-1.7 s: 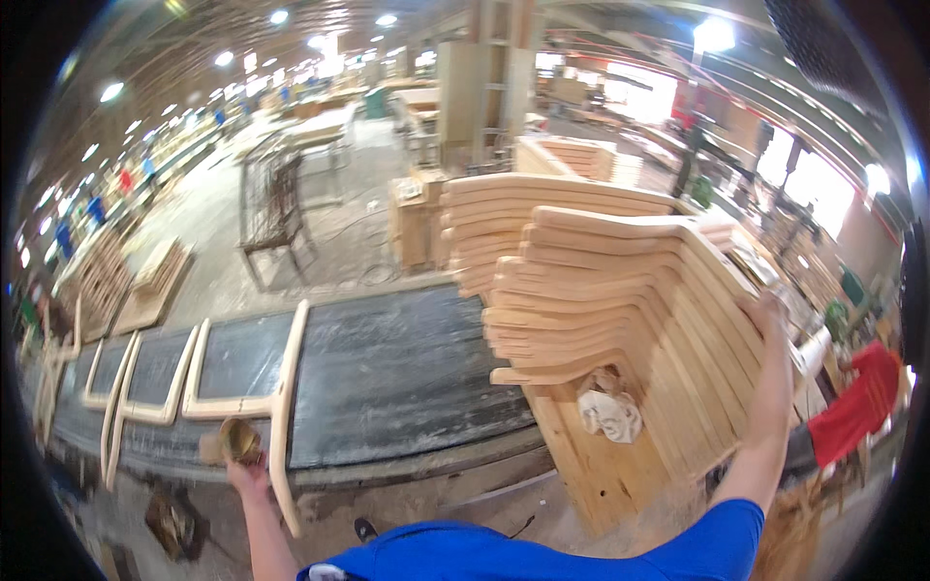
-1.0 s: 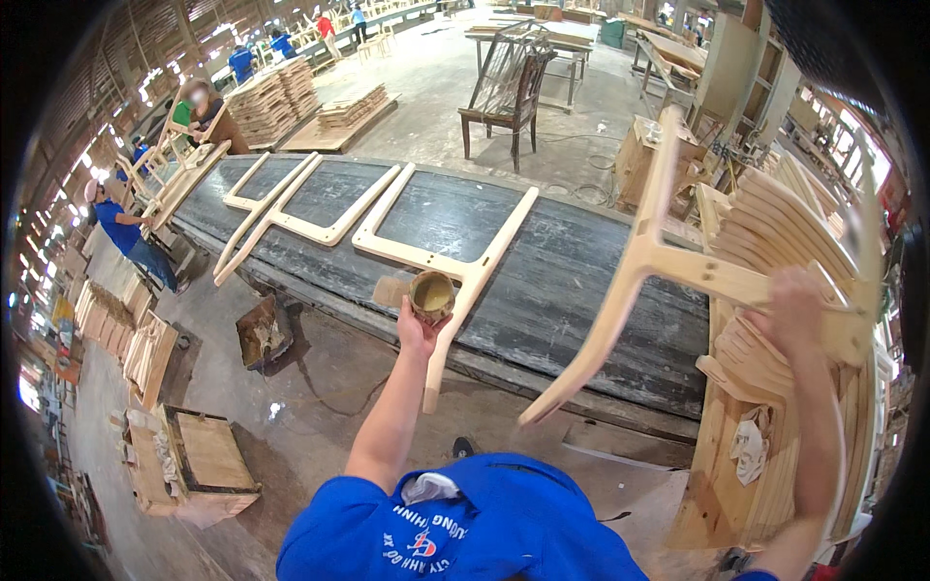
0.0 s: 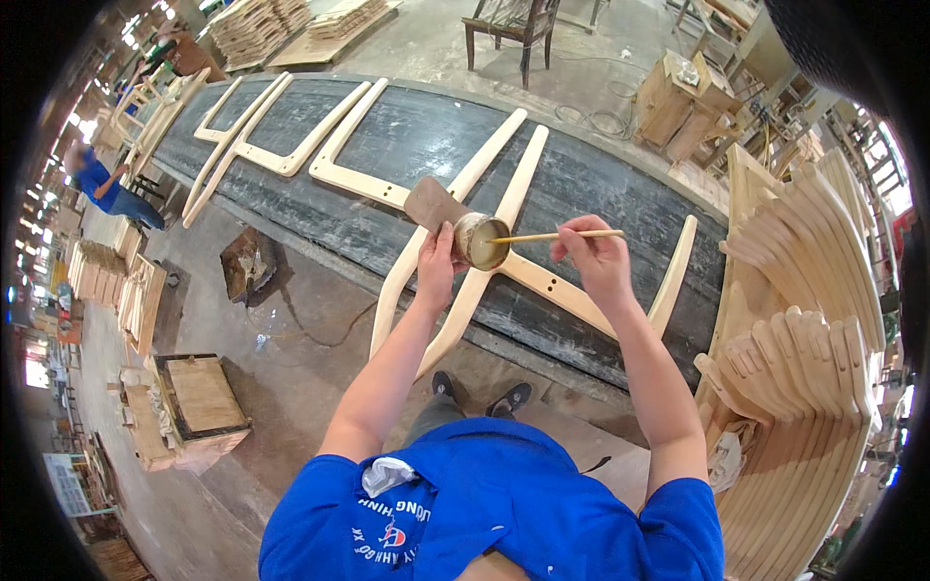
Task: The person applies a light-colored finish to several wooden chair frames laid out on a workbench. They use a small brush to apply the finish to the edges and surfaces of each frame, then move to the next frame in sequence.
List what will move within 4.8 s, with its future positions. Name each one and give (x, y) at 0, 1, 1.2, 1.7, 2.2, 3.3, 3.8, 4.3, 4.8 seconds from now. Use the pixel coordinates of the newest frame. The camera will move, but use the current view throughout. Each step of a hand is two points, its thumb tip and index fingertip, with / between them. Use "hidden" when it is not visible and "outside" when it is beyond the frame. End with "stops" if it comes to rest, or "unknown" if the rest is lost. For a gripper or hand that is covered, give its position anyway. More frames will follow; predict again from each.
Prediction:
round glue cup with flat brown tab: (480, 241) (477, 214) (458, 223) (420, 259) (423, 254) (525, 263) (468, 275) (465, 285) (475, 286)
thin wooden brush stick: (557, 235) (533, 225) (536, 209) (499, 213) (501, 223) (574, 269) (572, 266) (568, 260) (568, 275)
left hand: (444, 224)/(455, 223) (443, 204)/(463, 203) (428, 217)/(445, 217) (387, 257)/(407, 253) (392, 252)/(406, 249) (493, 253)/(508, 251) (439, 274)/(454, 268) (434, 285)/(452, 278) (445, 283)/(460, 276)
right hand: (566, 229)/(564, 234) (555, 217)/(551, 228) (545, 201)/(546, 208) (495, 212)/(502, 214) (503, 223)/(504, 221) (590, 259)/(589, 268) (568, 261)/(573, 266) (561, 258)/(567, 260) (574, 281)/(569, 280)

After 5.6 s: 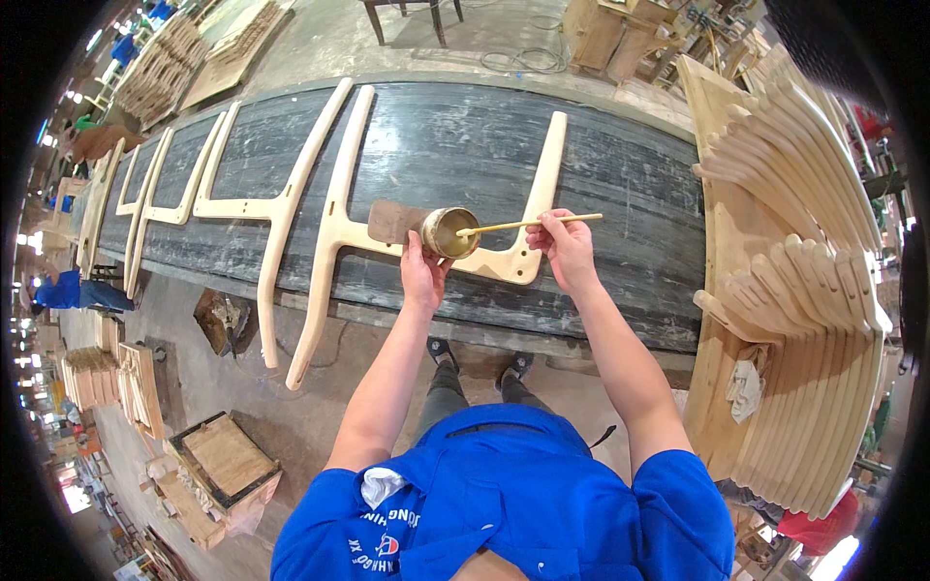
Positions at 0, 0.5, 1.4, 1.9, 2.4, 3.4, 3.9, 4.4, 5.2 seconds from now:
round glue cup with flat brown tab: (449, 234) (497, 249) (417, 279) (420, 281) (413, 280) (403, 360) (426, 346) (376, 417) (530, 327)
thin wooden brush stick: (530, 224) (582, 245) (550, 243) (547, 243) (556, 237) hidden hidden hidden (787, 337)
light wooden chair side frame: hidden hidden hidden hidden hidden hidden (846, 167) (702, 115) (638, 248)
left hand: (411, 230)/(426, 221) (460, 242)/(481, 238) (383, 286)/(404, 272) (385, 287)/(406, 273) (377, 285)/(399, 271) (374, 398)/(386, 366) (392, 368)/(409, 341) (353, 426)/(376, 398) (492, 328)/(508, 313)
right hand: (547, 214)/(542, 218) (596, 233)/(592, 244) (541, 245)/(552, 247) (541, 246)/(547, 244) (557, 240)/(558, 238) (817, 98)/(813, 102) (860, 195)/(855, 198) (810, 346)/(803, 328) (801, 337)/(791, 336)

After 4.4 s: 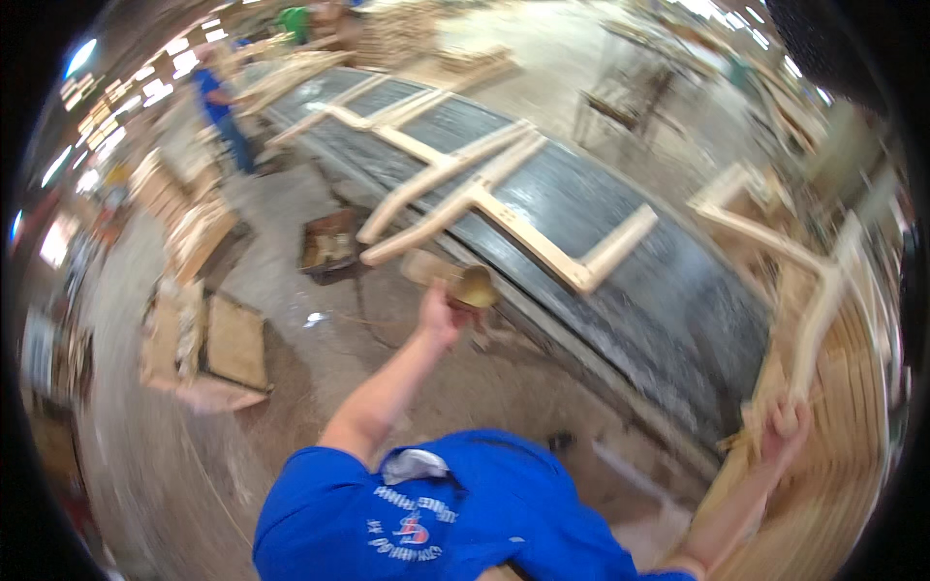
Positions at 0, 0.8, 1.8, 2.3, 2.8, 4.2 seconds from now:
round glue cup with flat brown tab: (472, 288) (610, 300) (645, 266) (629, 266) (584, 279) (647, 264)
thin wooden brush stick: hidden (790, 385) (699, 281) (703, 267) (676, 266) (699, 266)
light wooden chair side frame: (770, 243) (697, 324) stops
left hand: (456, 277)/(483, 278) (591, 277)/(601, 284) (624, 247)/(632, 254) (607, 252)/(621, 258) (560, 266)/(575, 270) (632, 246)/(635, 251)
right hand: (809, 414)/(805, 405) (801, 385)/(793, 389) (712, 283)/(710, 282) (710, 262)/(708, 270) (672, 263)/(677, 268) (707, 263)/(705, 266)

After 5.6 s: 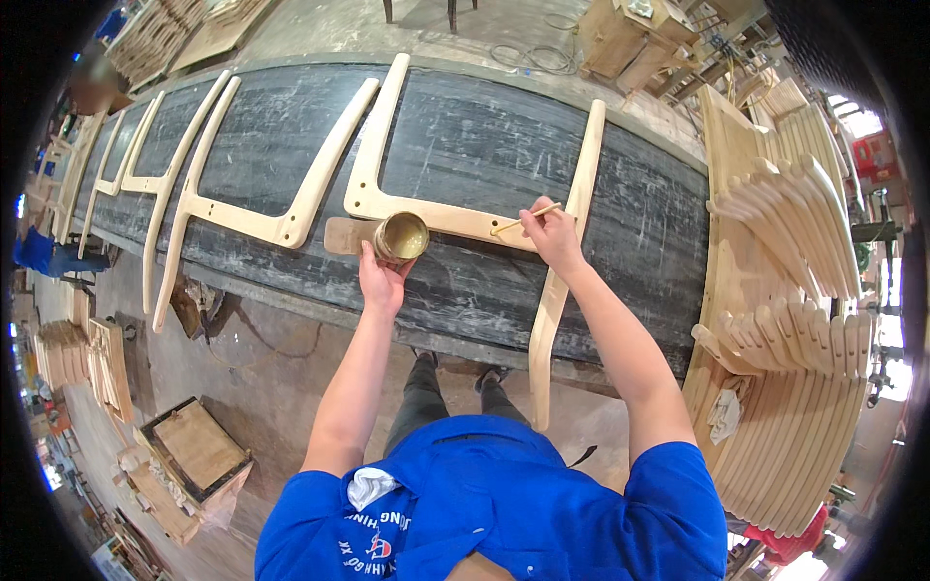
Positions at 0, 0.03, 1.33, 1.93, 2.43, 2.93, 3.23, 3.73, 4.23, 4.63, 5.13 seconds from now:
round glue cup with flat brown tab: (401, 238) (399, 240) (502, 220) (549, 215) (501, 222) (458, 244) (462, 246) (449, 255) (528, 319) (498, 381) (532, 334)
thin wooden brush stick: (526, 218) (523, 217) (576, 218) (619, 232) (619, 216) (588, 227) (584, 205) (612, 232) hidden hidden hidden
left hand: (362, 241)/(384, 228) (361, 242)/(383, 230) (470, 205)/(473, 197) (516, 203)/(527, 198) (468, 217)/(480, 211) (423, 246)/(432, 236) (426, 247)/(435, 235) (412, 258)/(425, 245) (513, 320)/(524, 300) (472, 399)/(485, 365) (507, 347)/(524, 320)
right hand: (521, 211)/(531, 219) (519, 212)/(529, 219) (580, 205)/(573, 216) (637, 228)/(634, 231) (625, 207)/(625, 215) (581, 223)/(588, 226) (582, 199)/(592, 203) (617, 243)/(615, 239) (887, 376)/(895, 376) (843, 408)/(848, 409) (851, 398)/(868, 394)

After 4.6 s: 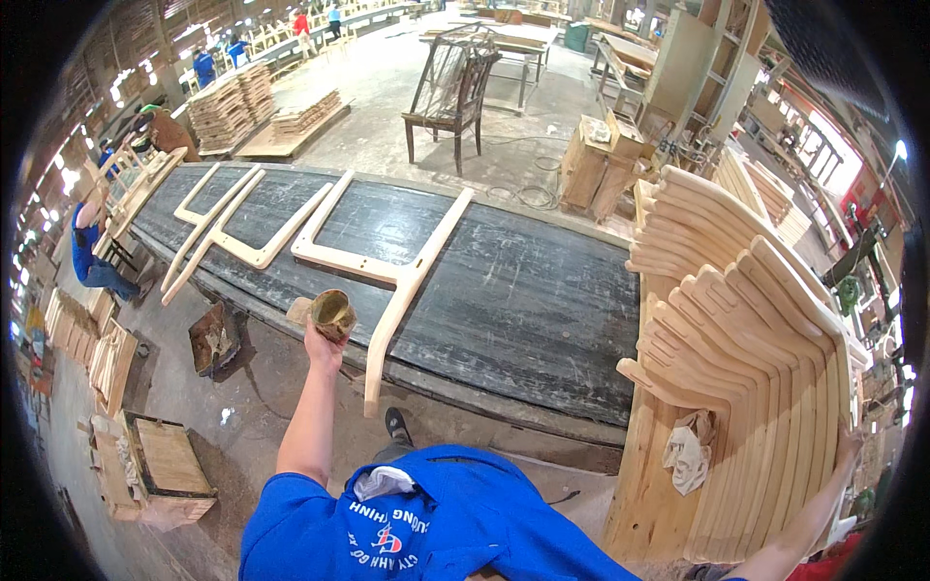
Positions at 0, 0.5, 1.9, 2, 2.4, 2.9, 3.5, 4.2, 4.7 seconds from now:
round glue cup with flat brown tab: (331, 314) (370, 302) (441, 320) (444, 311) (434, 283) (437, 271) (407, 298) (399, 305) (414, 296)
thin wooden brush stick: hidden hidden (512, 306) (508, 299) (485, 277) (484, 280) (471, 267) (456, 270) (460, 264)
light wooden chair side frame: (843, 370) (775, 286) (515, 329) stops
left hand: (307, 308)/(326, 299) (347, 299)/(367, 292) (409, 306)/(419, 302) (409, 297)/(419, 292) (403, 271)/(413, 270) (411, 262)/(423, 263) (384, 293)/(398, 296) (373, 301)/(385, 302) (392, 292)/(399, 292)
right hand: (836, 414)/(847, 414) (788, 329)/(818, 309) (512, 302)/(509, 304) (503, 296)/(499, 300) (493, 264)/(488, 275) (495, 272)/(494, 281) (469, 266)/(473, 269) (450, 273)/(457, 274) (461, 265)/(460, 264)

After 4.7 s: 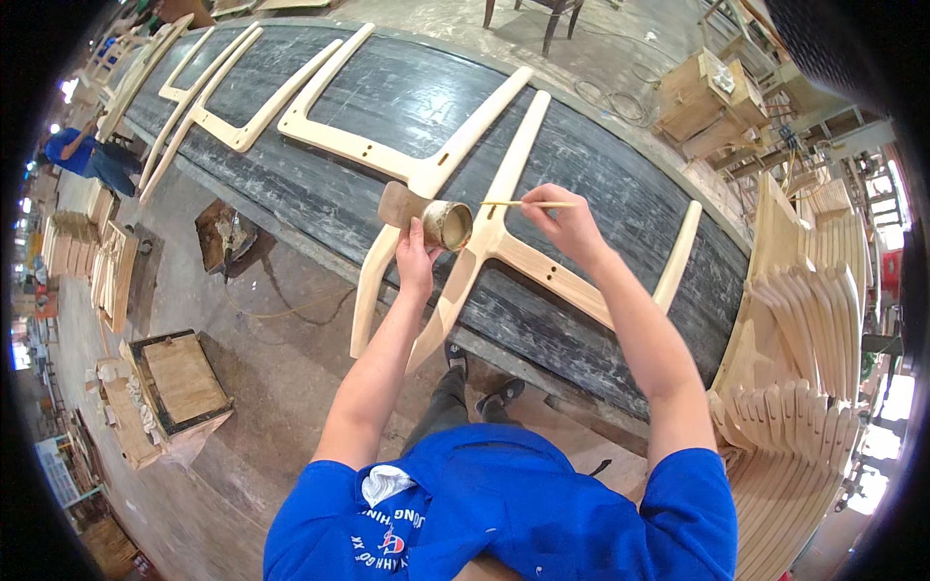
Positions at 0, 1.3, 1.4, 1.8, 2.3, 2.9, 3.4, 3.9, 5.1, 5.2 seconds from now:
round glue cup with flat brown tab: (446, 225) (485, 262) (481, 268) (473, 273) (480, 275) (599, 290) (643, 307) (590, 311) (564, 309) (562, 309)
thin wooden brush stick: (526, 203) (598, 269) (590, 269) (590, 258) (586, 278) (656, 305) (688, 333) (689, 337) (672, 333) (674, 335)
left hand: (414, 218)/(424, 214) (450, 257)/(462, 252) (447, 263)/(459, 258) (436, 272)/(448, 265) (444, 273)/(457, 265) (573, 279)/(573, 268) (624, 293)/(632, 290) (567, 304)/(575, 296) (538, 303)/(545, 292) (537, 302)/(544, 291)
right hand: (527, 206)/(527, 203) (594, 265)/(601, 271) (586, 266)/(594, 270) (584, 255)/(591, 259) (591, 283)/(586, 282) (663, 296)/(656, 303) (699, 331)/(695, 332) (692, 332)/(690, 338) (672, 337)/(670, 334) (675, 341)/(672, 339)

